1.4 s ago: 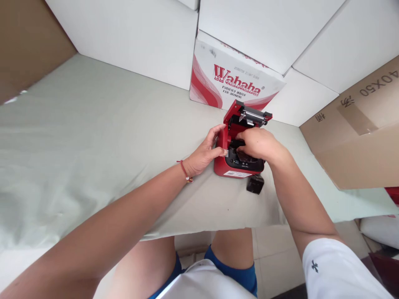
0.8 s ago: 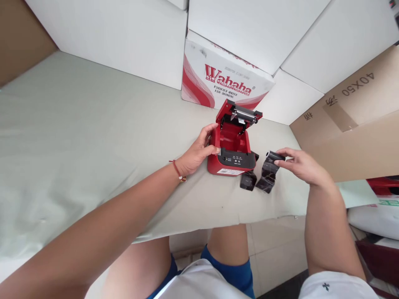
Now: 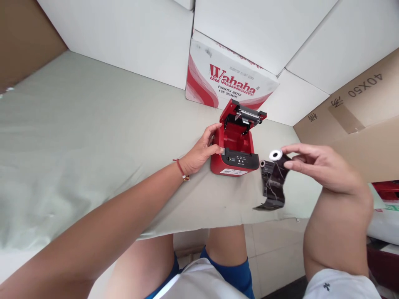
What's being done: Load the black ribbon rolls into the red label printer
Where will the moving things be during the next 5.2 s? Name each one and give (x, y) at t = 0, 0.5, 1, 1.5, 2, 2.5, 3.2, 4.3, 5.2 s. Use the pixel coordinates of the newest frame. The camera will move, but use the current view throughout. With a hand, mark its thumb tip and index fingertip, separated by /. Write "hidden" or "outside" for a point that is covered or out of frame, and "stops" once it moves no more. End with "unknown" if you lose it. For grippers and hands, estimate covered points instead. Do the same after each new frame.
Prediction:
black ribbon roll: (265, 173) (265, 173) (265, 173) (265, 173) (265, 173) (265, 173) (265, 173) (265, 173) (284, 179)
black ribbon roll: (277, 169) (237, 146) (238, 154) (238, 154) (238, 154) (238, 154) (238, 154) (264, 159) (252, 187)
left hand: (223, 151)/(223, 125) (223, 151)/(223, 126) (223, 151)/(223, 125) (223, 150)/(219, 116) (217, 132)/(225, 136) (224, 151)/(224, 134) (224, 152)/(222, 119) (221, 136)/(220, 128) (217, 131)/(220, 129)
right hand: (280, 163)/(273, 156) (237, 140)/(231, 133) (270, 108)/(261, 107) (263, 132)/(248, 134) (256, 149)/(241, 151) (258, 162)/(243, 160) (259, 149)/(246, 162) (259, 155)/(260, 156) (287, 178)/(278, 167)

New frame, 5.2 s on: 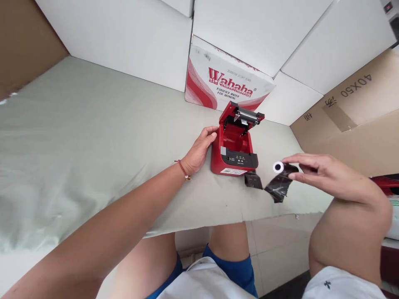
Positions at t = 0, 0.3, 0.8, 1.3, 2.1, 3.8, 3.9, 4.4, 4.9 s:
black ribbon roll: (282, 175) (246, 150) (237, 144) (241, 148) (241, 148) (241, 148) (241, 148) (233, 146) (273, 152)
left hand: (218, 132)/(220, 130) (218, 131)/(219, 131) (218, 132)/(219, 131) (230, 159)/(233, 144) (237, 170)/(248, 169) (216, 148)/(211, 118) (216, 149)/(211, 120) (218, 149)/(215, 123) (217, 141)/(215, 124)
right hand: (286, 175)/(276, 166) (247, 146)/(238, 138) (235, 139)/(228, 131) (243, 179)/(235, 162) (271, 134)/(251, 136) (252, 170)/(236, 165) (255, 168)/(238, 167) (233, 146)/(233, 145) (272, 152)/(275, 149)

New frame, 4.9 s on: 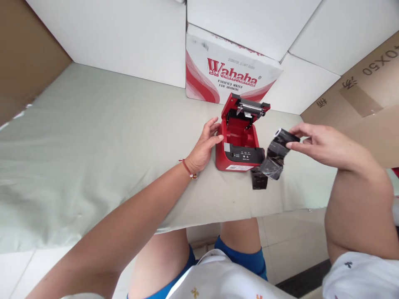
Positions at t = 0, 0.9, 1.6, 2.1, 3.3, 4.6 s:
black ribbon roll: (281, 145) (272, 174) stops
black ribbon roll: (259, 179) hidden (240, 135) (239, 140) (243, 151) (243, 151)
left hand: (221, 136)/(217, 118) (221, 132)/(220, 126) (221, 131)/(221, 127) (221, 132)/(220, 127) (219, 132)/(224, 117) (226, 148)/(217, 114)

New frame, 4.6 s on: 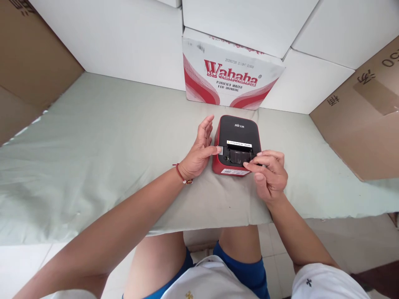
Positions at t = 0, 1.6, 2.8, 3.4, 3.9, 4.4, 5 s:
black ribbon roll: (271, 179) (271, 179) (271, 179) (273, 174) (324, 148) (241, 141) (235, 143)
black ribbon roll: (239, 156) (238, 141) (255, 193) stops
left hand: (222, 150)/(214, 116) (221, 142)/(221, 122) unknown
right hand: (258, 173)/(240, 165) (238, 141)/(233, 136) (275, 148)/(274, 141) (269, 161)/(267, 151) (318, 154)/(308, 140) (240, 137)/(235, 128) (239, 134)/(233, 128)

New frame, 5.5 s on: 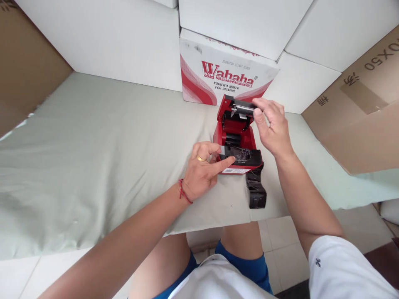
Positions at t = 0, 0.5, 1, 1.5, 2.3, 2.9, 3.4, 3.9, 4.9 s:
black ribbon roll: (234, 144) (234, 144) (234, 144) (234, 144) (234, 144) (274, 140) (273, 171) (273, 167) (273, 167)
black ribbon roll: (256, 188) (256, 188) (256, 188) (256, 188) (256, 188) (256, 188) (256, 188) (262, 153) (234, 144)
left hand: (216, 160)/(233, 160) (212, 158)/(233, 160) (210, 158)/(230, 152) (204, 147)/(221, 152) (203, 156)/(207, 138) (210, 145)/(214, 147) (210, 141)/(206, 153) (213, 144)/(214, 138) (229, 172)/(241, 164)
right hand: (257, 109)/(249, 101) (249, 155)/(238, 145) (254, 161)/(239, 153) (263, 165)/(244, 166) (239, 135)/(236, 141) (272, 140)/(272, 140) (260, 166)/(254, 161) (262, 150)/(256, 142) (258, 106)/(248, 108)

